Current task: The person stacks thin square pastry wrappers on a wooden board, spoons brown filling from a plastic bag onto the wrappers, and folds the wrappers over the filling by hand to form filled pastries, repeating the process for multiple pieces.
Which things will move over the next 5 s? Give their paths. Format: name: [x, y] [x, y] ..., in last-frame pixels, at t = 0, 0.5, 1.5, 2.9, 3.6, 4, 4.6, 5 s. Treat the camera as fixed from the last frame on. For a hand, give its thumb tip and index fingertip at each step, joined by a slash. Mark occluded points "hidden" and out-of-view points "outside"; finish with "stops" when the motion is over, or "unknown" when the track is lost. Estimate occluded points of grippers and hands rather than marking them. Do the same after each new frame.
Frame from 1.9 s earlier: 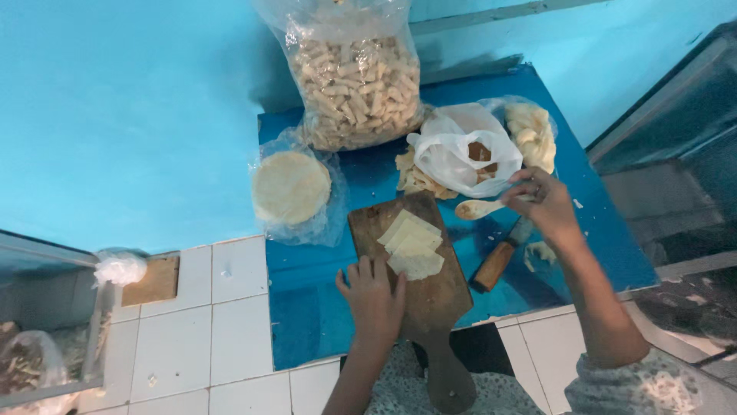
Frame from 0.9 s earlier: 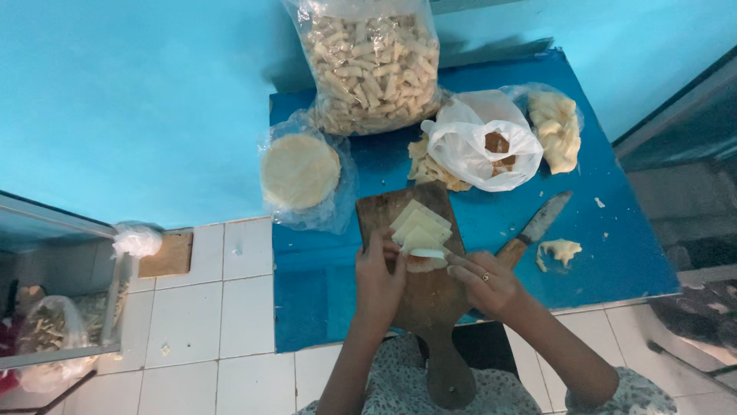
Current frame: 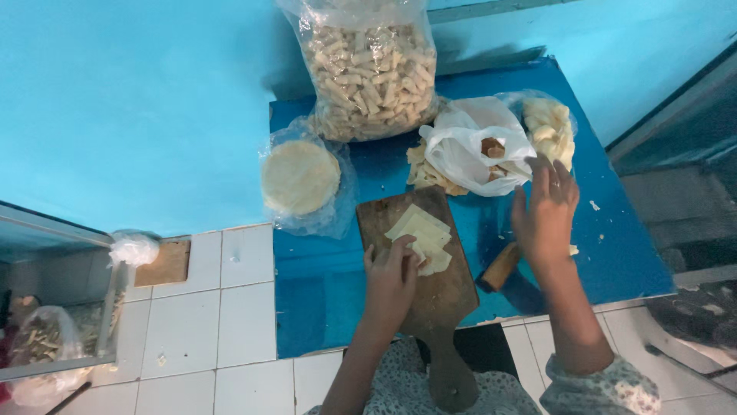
right hand: [519, 192]/[530, 163] [448, 267]/[452, 243] [427, 273]/[430, 258] [452, 270]/[457, 250] [456, 265]/[457, 249] [449, 280]/[442, 261] [454, 271]/[459, 250] [452, 264]/[459, 236]

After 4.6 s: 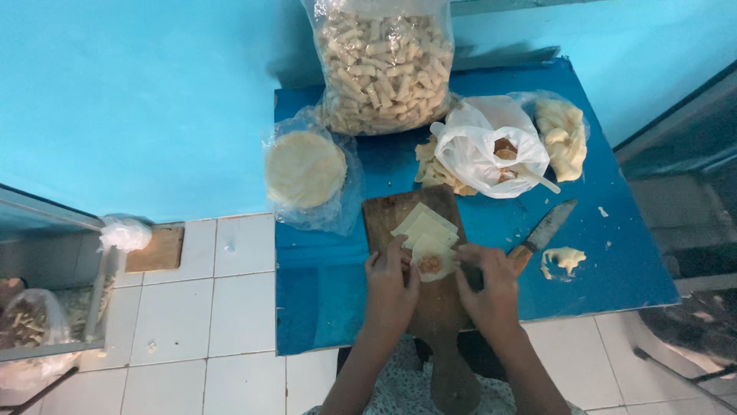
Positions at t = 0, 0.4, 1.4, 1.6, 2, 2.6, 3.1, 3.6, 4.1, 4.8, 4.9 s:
thin square pastry wrapper: [433, 262] [436, 260] [427, 252] [426, 252] [425, 252] [424, 251] [423, 250] [423, 250] [422, 248] stops
left hand: [414, 268]/[406, 238] [425, 268]/[420, 240] [428, 282]/[427, 265] [422, 285]/[427, 266] [419, 271]/[422, 264] [416, 262]/[420, 256] [422, 271]/[420, 262] [419, 262]/[421, 257] [416, 255]/[416, 252] stops
right hand: [455, 270]/[462, 250] [453, 264]/[462, 236] [437, 282]/[439, 255] [436, 282]/[440, 257] [439, 283]/[438, 258] [436, 261]/[434, 230] [434, 267]/[428, 242] [436, 263]/[429, 240] [437, 261]/[430, 242] [432, 255]/[426, 236] [431, 256]/[423, 233]

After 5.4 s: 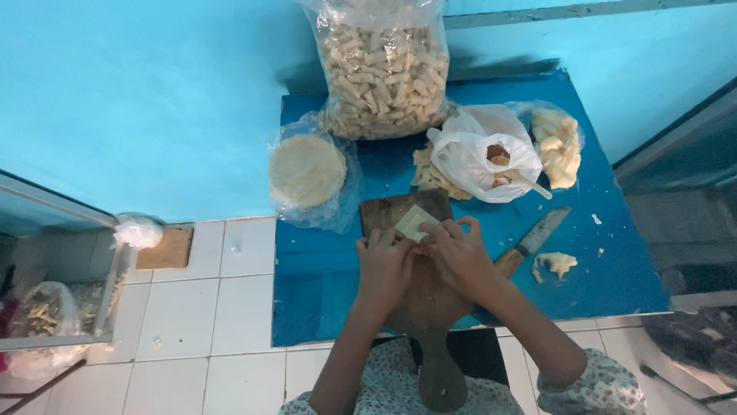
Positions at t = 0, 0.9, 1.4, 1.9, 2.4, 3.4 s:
thin square pastry wrapper: [417, 242] [422, 218] [440, 192] hidden hidden hidden
left hand: [412, 253]/[415, 247] [399, 241]/[401, 224] [400, 239]/[398, 224] [414, 372]/[429, 347] [391, 407]/[422, 378] [414, 238]/[413, 226]
right hand: [432, 253]/[422, 239] [429, 245]/[415, 214] [435, 209]/[440, 166] [464, 16]/outside [447, 265]/[438, 230] [515, 180]/[528, 158]

